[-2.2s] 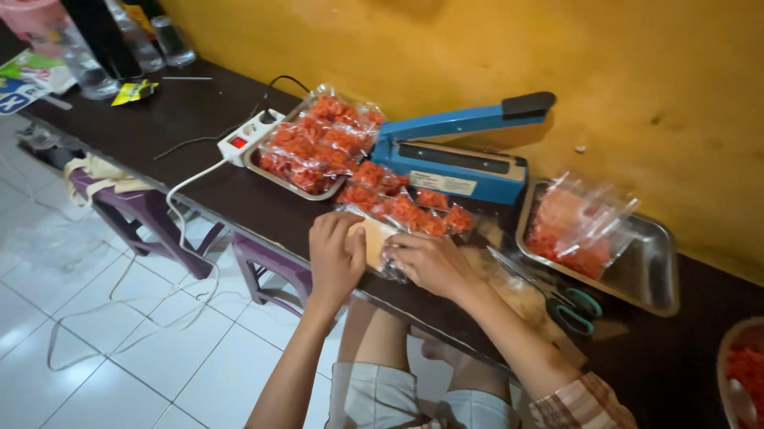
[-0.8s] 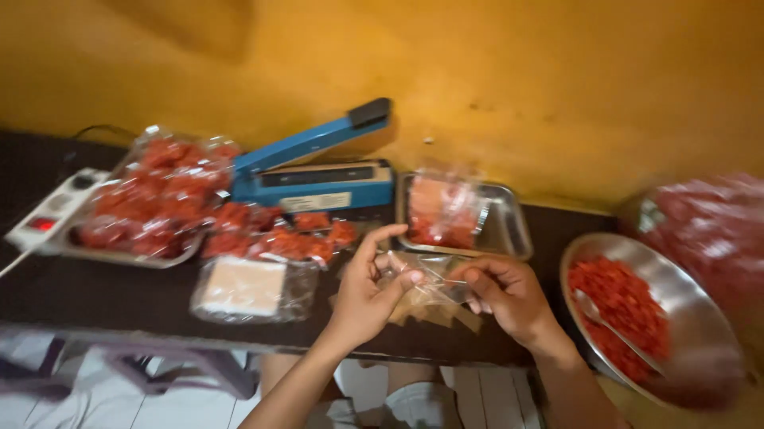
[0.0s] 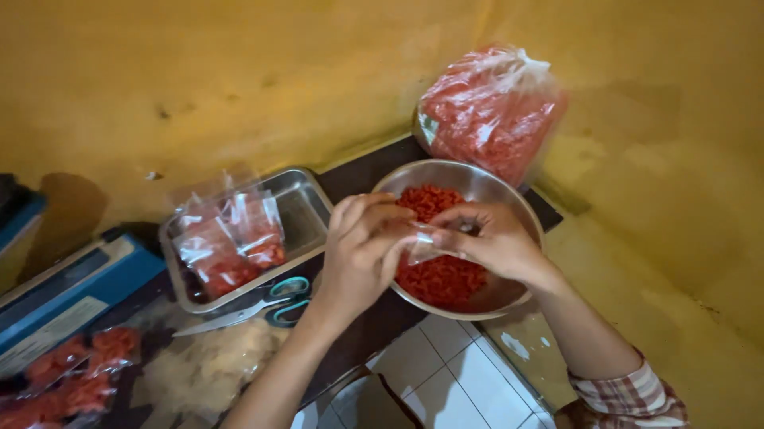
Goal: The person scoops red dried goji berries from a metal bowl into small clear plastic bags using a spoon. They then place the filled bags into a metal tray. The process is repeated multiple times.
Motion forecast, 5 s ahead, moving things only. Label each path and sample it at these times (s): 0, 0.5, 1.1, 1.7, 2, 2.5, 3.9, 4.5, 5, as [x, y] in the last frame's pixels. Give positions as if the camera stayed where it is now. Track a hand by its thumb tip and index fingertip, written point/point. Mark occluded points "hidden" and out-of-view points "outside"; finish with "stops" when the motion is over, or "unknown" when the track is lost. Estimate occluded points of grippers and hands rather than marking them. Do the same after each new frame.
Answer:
small clear plastic bag: [426, 242] [419, 221] [417, 227] [417, 230] [411, 229] [412, 232] [413, 242] [411, 238] [399, 231]
metal spoon: [423, 267] [427, 263] [442, 249] [435, 257] [457, 249] [487, 227] [445, 225] [448, 212] [468, 244]
left hand: [412, 238]/[410, 226] [401, 222]/[405, 210] [399, 226]/[405, 214] [394, 235]/[404, 217] [390, 233]/[401, 221] [390, 233]/[403, 222] [399, 241]/[400, 238] [396, 233]/[395, 230] [390, 226]/[390, 218]
right hand: [436, 239]/[434, 229] [444, 264]/[451, 264] [471, 254]/[465, 251] [444, 254]/[448, 250] [471, 246]/[473, 240] [505, 225]/[504, 219] [448, 219]/[443, 201] [462, 217]/[468, 214] [481, 236]/[494, 238]

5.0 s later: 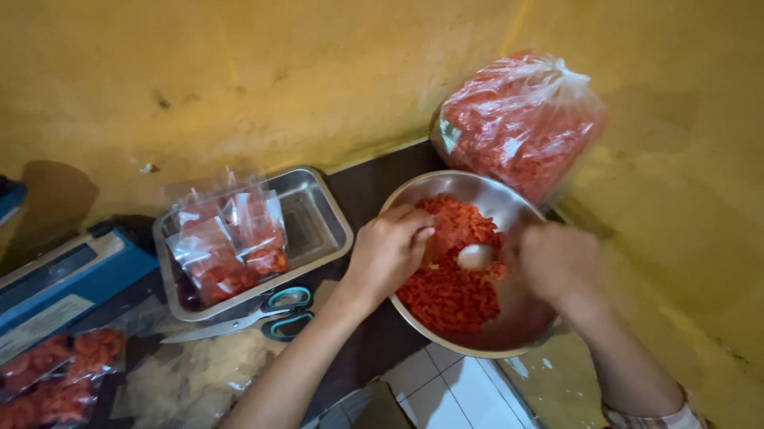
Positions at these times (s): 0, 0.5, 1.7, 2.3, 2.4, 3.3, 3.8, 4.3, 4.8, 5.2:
small clear plastic bag: [439, 237] [437, 234] [447, 237] [453, 234] [454, 234] [456, 237] stops
metal spoon: [501, 256] [477, 260] [509, 213] [473, 264] [474, 263] [477, 262] [480, 255] [463, 265] [476, 266] [520, 240]
left hand: [430, 232]/[430, 223] [427, 233]/[427, 225] [431, 237]/[432, 232] [433, 233]/[433, 227] [436, 235]/[434, 227] [436, 237]/[435, 232] stops
right hand: [517, 250]/[531, 254] [485, 259]/[492, 256] [518, 221]/[536, 221] [480, 261]/[488, 257] [481, 260]/[489, 257] [489, 259]/[495, 259] [487, 256]/[497, 249] [475, 263]/[484, 257] [491, 265]/[494, 256] [537, 249]/[537, 248]

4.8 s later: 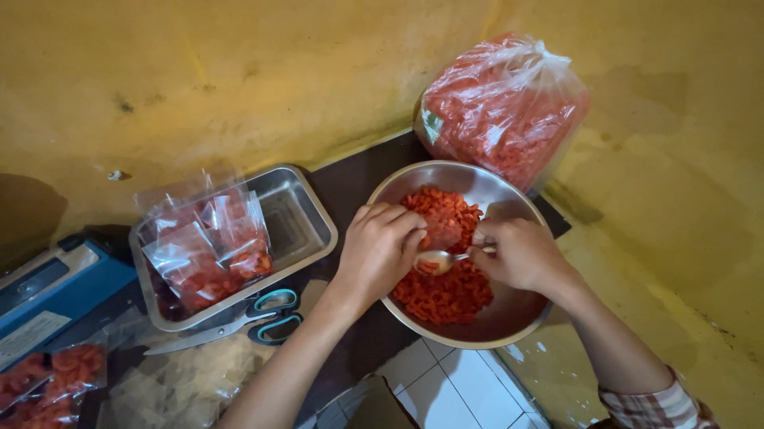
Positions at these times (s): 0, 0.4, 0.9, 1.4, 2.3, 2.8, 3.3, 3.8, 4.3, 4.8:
small clear plastic bag: [441, 232] [437, 233] [440, 238] [437, 227] [439, 231] [439, 236] [439, 249] [453, 239] stops
metal spoon: [462, 256] [505, 227] [491, 213] [456, 265] [470, 258] [521, 221] [503, 217] stops
left hand: [420, 234]/[420, 228] [418, 231]/[420, 226] [420, 235]/[420, 228] [419, 228]/[416, 222] [419, 229]/[417, 225] [420, 237]/[419, 229] [429, 244]/[424, 232] [427, 250]/[442, 204] stops
right hand: [477, 254]/[480, 245] [521, 236]/[522, 234] [502, 219]/[519, 215] [467, 264]/[474, 262] [489, 260]/[488, 250] [544, 220]/[543, 216] [523, 215]/[523, 210] stops

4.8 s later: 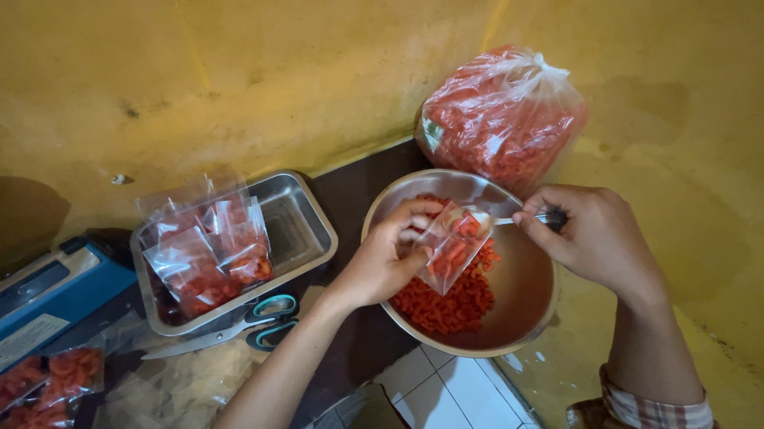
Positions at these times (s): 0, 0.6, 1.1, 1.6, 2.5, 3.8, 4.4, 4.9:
small clear plastic bag: [451, 248] [453, 249] [451, 249] [453, 250] [450, 247] [442, 239] [440, 227] [439, 227]
metal spoon: [504, 220] [501, 222] [501, 223] [501, 224] [496, 222] [533, 201] [460, 272] [448, 270]
left hand: [423, 255]/[439, 210] [427, 258]/[440, 210] [426, 258]/[441, 211] [426, 257]/[443, 212] [426, 258]/[437, 206] [421, 253]/[427, 203] [415, 242]/[420, 211] [417, 243]/[421, 212]
right hand: [522, 219]/[529, 217] [518, 220]/[525, 218] [517, 222]/[525, 220] [516, 221]/[523, 219] [508, 222]/[519, 217] [546, 203]/[560, 209] [465, 269]/[477, 265] [458, 268]/[465, 264]

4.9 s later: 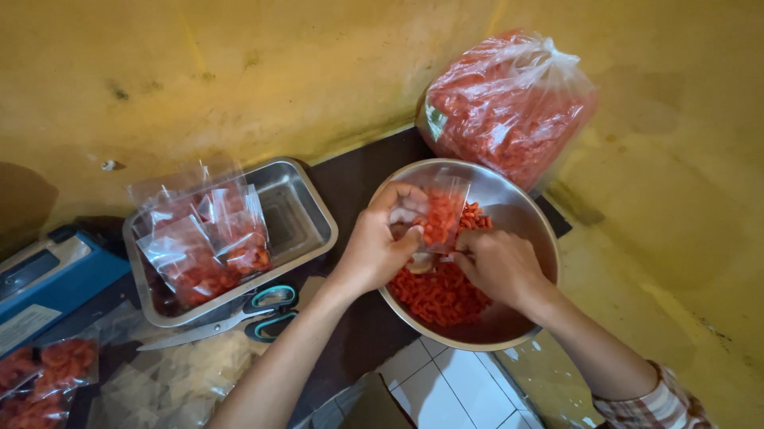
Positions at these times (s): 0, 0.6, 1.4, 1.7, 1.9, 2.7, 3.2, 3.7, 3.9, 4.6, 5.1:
metal spoon: [448, 259] [452, 254] [471, 250] [518, 204] [521, 192] [498, 185] [451, 257] [443, 252] [445, 251] [443, 247] [451, 251]
left hand: [417, 231]/[421, 200] [419, 231]/[424, 201] [416, 230]/[424, 201] [412, 232]/[428, 200] [413, 237]/[432, 202] [413, 238]/[430, 197] [410, 230]/[416, 184] [418, 228]/[418, 186] [421, 230]/[422, 187] stops
right hand: [458, 256]/[464, 253] [459, 252]/[465, 247] [482, 248]/[487, 242] [535, 203]/[541, 202] [536, 190]/[551, 192] [517, 195]/[534, 195] [460, 254]/[464, 250] [452, 249]/[460, 247] [456, 248]/[462, 245] [454, 247]/[457, 239] [462, 248]/[467, 243]

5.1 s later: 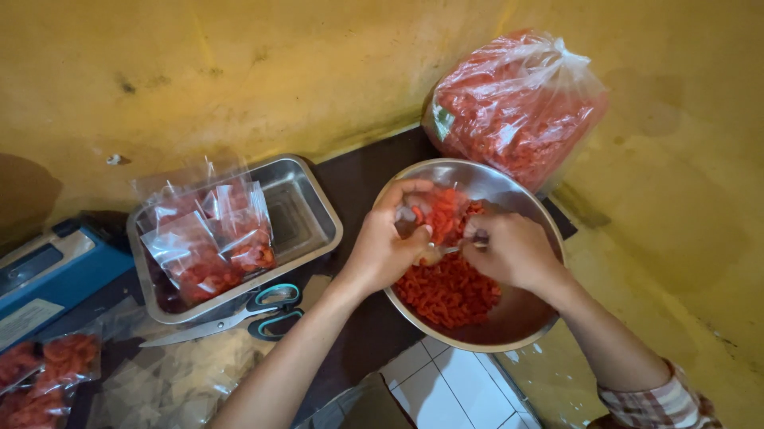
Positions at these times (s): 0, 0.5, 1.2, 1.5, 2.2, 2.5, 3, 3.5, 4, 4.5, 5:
small clear plastic bag: [443, 216] [439, 216] [443, 218] [438, 214] [443, 224] [434, 214] [400, 238] [196, 387] [180, 277] [168, 263] [172, 279]
metal spoon: [454, 249] [448, 255] [451, 265] [483, 236] [498, 186] [502, 215] [452, 256] stops
left hand: [425, 229]/[429, 187] [424, 229]/[428, 187] [428, 230]/[432, 188] [422, 228]/[426, 188] [426, 236]/[431, 193] [426, 228]/[431, 189] [390, 257]/[394, 215] [158, 410]/[115, 370] [172, 272]/[161, 251] [149, 263]/[149, 260] [158, 277]/[157, 282]
right hand: [466, 246]/[470, 241] [458, 254]/[463, 248] [462, 262]/[466, 254] [502, 234]/[500, 231] [511, 192]/[527, 187] [519, 217]/[534, 220] [454, 249]/[464, 221] [230, 355]/[228, 349] [195, 257]/[192, 249] [194, 260]/[197, 255] [186, 271]/[194, 268]

